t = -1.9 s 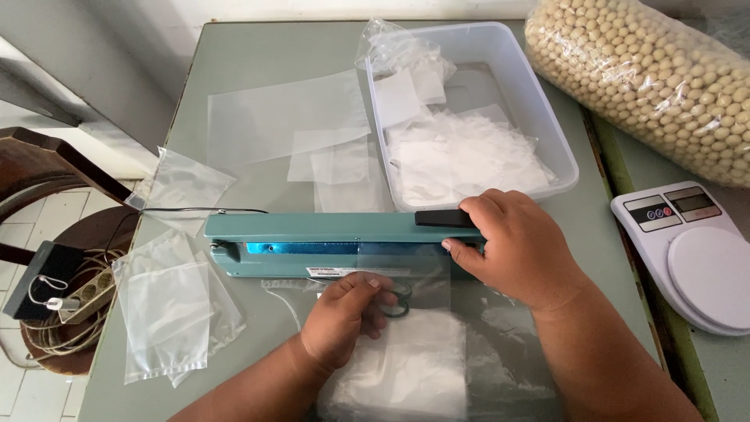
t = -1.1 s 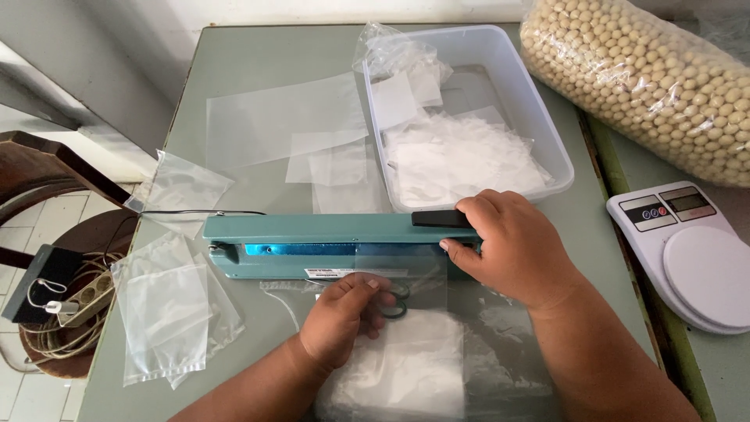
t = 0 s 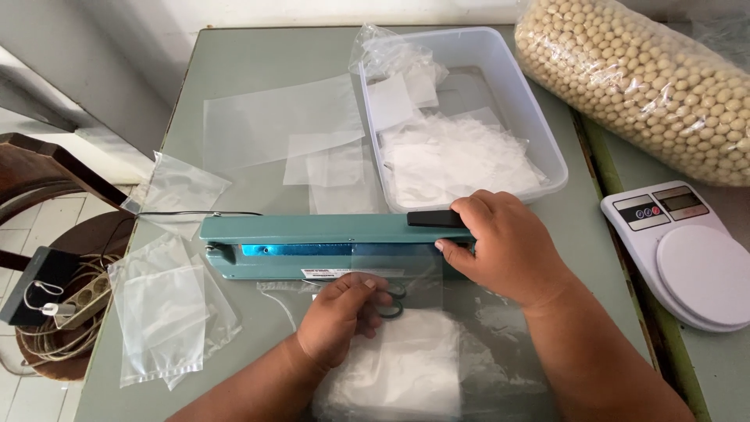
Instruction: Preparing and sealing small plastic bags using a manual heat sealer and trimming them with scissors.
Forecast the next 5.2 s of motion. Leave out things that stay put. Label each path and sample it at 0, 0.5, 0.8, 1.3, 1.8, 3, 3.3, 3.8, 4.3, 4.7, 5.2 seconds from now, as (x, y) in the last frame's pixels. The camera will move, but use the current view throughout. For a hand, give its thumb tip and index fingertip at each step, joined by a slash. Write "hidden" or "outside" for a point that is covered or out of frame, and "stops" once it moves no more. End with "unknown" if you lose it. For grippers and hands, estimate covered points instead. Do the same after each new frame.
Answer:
clear plastic bag: (397, 294) (396, 294) (397, 292) (398, 289) (393, 287) (421, 319) (417, 331) (371, 319) (333, 275) (306, 273) (289, 267)
scissors with green and black handles: (383, 301) (383, 301) (383, 301) (383, 301) (383, 301) (383, 301) (383, 301) (383, 301) (383, 301) (381, 301) (404, 311)
left hand: (370, 282)/(385, 287) (370, 281)/(385, 286) (370, 282)/(386, 287) (370, 282)/(385, 291) (369, 280)/(378, 303) (387, 310)/(391, 325) (390, 323)/(399, 330) (403, 406)/(398, 288) (366, 302)/(388, 280) (345, 289)/(367, 276) (349, 290)/(353, 292)
right hand: (445, 243)/(461, 219) (446, 242)/(458, 213) (448, 228)/(460, 191) (507, 235)/(550, 167) (433, 254)/(423, 231) (472, 236)/(436, 229) (437, 285)/(434, 291) (406, 270)/(414, 287) (401, 274)/(410, 303) (385, 311)/(394, 314) (431, 327)/(420, 317)

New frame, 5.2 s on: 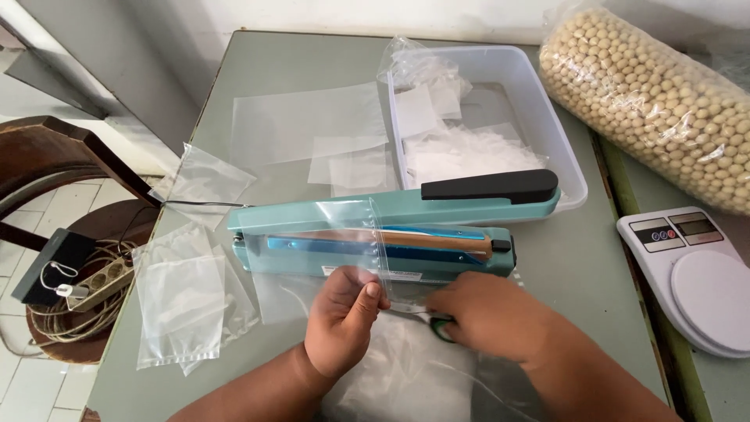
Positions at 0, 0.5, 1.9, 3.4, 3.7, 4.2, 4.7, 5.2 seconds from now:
clear plastic bag: (316, 260) (317, 263) (316, 262) (300, 267) (305, 269) (320, 291) (320, 283) (319, 281)
scissors with green and black handles: (422, 313) (499, 327) (410, 338) (410, 342) stops
left hand: (373, 286)/(376, 289) (372, 285)/(376, 292) (372, 292)/(373, 299) (364, 292)/(360, 301) (368, 294)/(362, 304) (384, 305)/(376, 309) stops
right hand: (449, 330)/(437, 319) (529, 378)/(527, 341) (401, 382)/(389, 340) (407, 395)/(407, 371) (398, 407)/(404, 379) (396, 400)/(407, 375) stops

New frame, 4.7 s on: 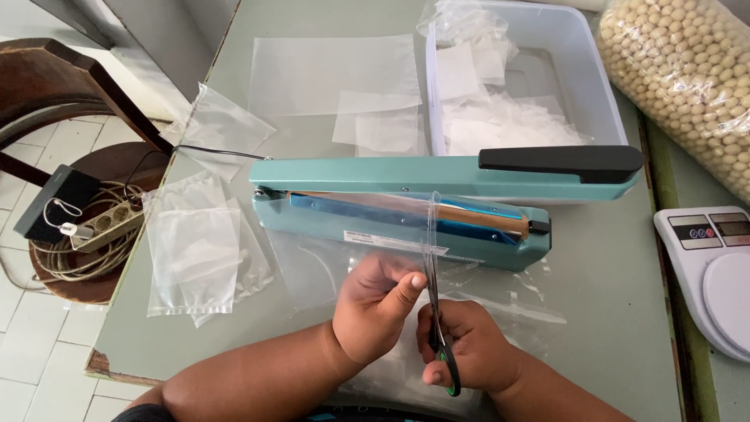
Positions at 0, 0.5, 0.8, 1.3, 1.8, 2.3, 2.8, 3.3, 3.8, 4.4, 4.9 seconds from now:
clear plastic bag: (350, 249) (349, 247) (349, 252) (358, 252) (363, 242) (373, 236) (378, 239) (376, 242) (365, 249) (351, 234) (358, 239)
left hand: (416, 278)/(407, 285) (416, 278)/(405, 285) (414, 281)/(404, 283) (427, 287)/(413, 288) (426, 286)/(412, 289) (426, 284)/(419, 286) (432, 288)/(420, 293) (433, 291)/(420, 295) (425, 288)/(417, 290) (414, 274)/(399, 280) (420, 282)/(405, 284)
right hand: (427, 376)/(431, 351) (425, 376)/(430, 350) (422, 371)/(429, 349) (438, 377)/(431, 349) (431, 371)/(428, 345) (449, 381)/(422, 338) (445, 376)/(418, 329) (436, 374)/(430, 345) (443, 382)/(423, 339) (427, 382)/(423, 344) (428, 380)/(428, 349)

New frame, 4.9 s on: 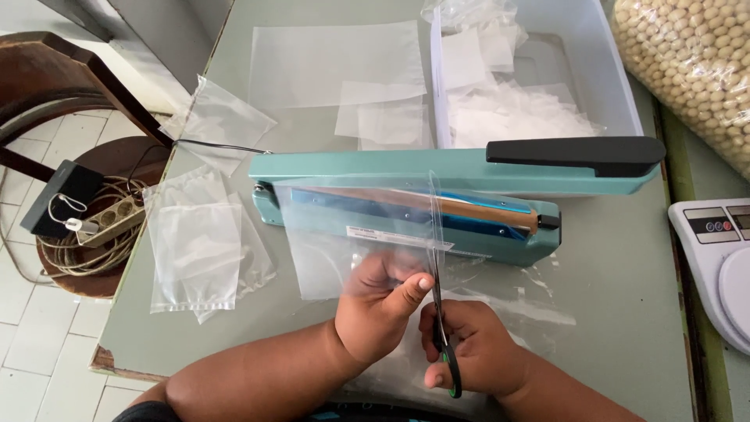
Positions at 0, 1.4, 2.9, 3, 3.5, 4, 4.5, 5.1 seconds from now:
clear plastic bag: (361, 236) (355, 238) (381, 263) (381, 265) (407, 307) (393, 321) (388, 324) (393, 330)
scissors with green and black handles: (441, 321) (439, 316) (470, 323) (479, 323) (481, 314) (479, 325) (473, 329) (470, 326)
left hand: (425, 280)/(410, 282) (424, 282)/(411, 284) (434, 325)/(435, 261) (377, 267)/(410, 243) (388, 256)/(398, 278) (398, 266)/(394, 268) (396, 264)/(369, 284) (392, 268)/(369, 283)
right hand: (433, 381)/(433, 347) (425, 373)/(434, 346) (462, 378)/(465, 361) (473, 381)/(467, 343) (484, 367)/(481, 336) (485, 381)/(476, 344) (484, 383)/(470, 348) (476, 383)/(470, 346)

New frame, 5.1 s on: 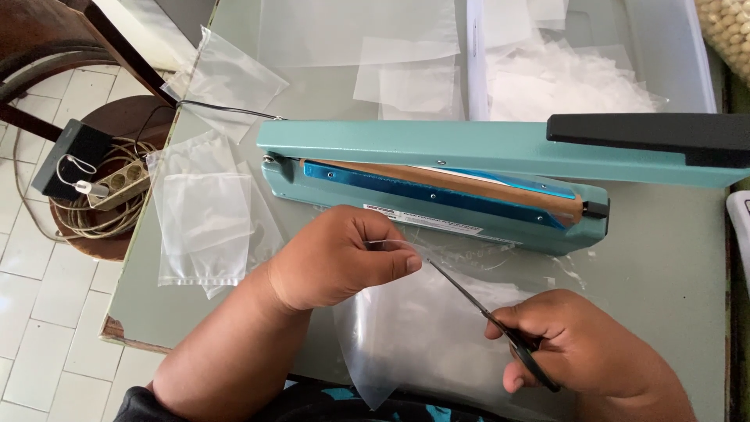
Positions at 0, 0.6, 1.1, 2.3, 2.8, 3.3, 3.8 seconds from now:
clear plastic bag: (412, 328) (418, 327) (428, 319) (431, 308) (436, 310) (436, 314) (438, 319)
left hand: (414, 259)/(388, 274) (420, 262)/(396, 278) (413, 256)/(408, 275) (410, 258)/(409, 274) (414, 265)/(411, 280) (417, 272)/(406, 288) (422, 276)/(412, 288)
right hand: (498, 383)/(492, 342) (495, 382)/(490, 340) (489, 378)/(495, 346) (488, 383)/(487, 343) (490, 383)/(481, 342) stops

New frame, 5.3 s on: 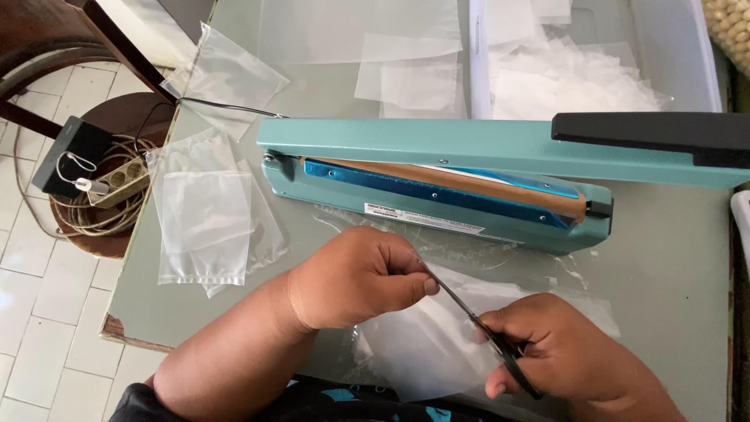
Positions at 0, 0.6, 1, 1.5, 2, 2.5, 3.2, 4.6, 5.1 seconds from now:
clear plastic bag: (434, 329) (434, 332) (435, 335) (440, 338) (439, 341) (450, 342) (444, 274) (461, 320) (467, 340)
scissors with green and black handles: (479, 326) (477, 324) (476, 326) (473, 328) (472, 328) (525, 289) (472, 308) (478, 335) (478, 335)
left hand: (432, 283)/(415, 303) (434, 289)/(423, 304) (437, 296)/(430, 305) (440, 301)/(434, 309) (441, 304)/(436, 312) (443, 279)/(439, 291) (405, 222)/(426, 204) (459, 273)/(455, 278) (469, 274)/(421, 290)
right hand: (487, 390)/(477, 352) (478, 388)/(475, 344) (478, 385)/(481, 354) (475, 392)/(481, 363) (472, 386)/(465, 352) (514, 342)/(500, 309) (484, 329)/(498, 325) (504, 284)/(499, 283) (504, 292)/(503, 304)

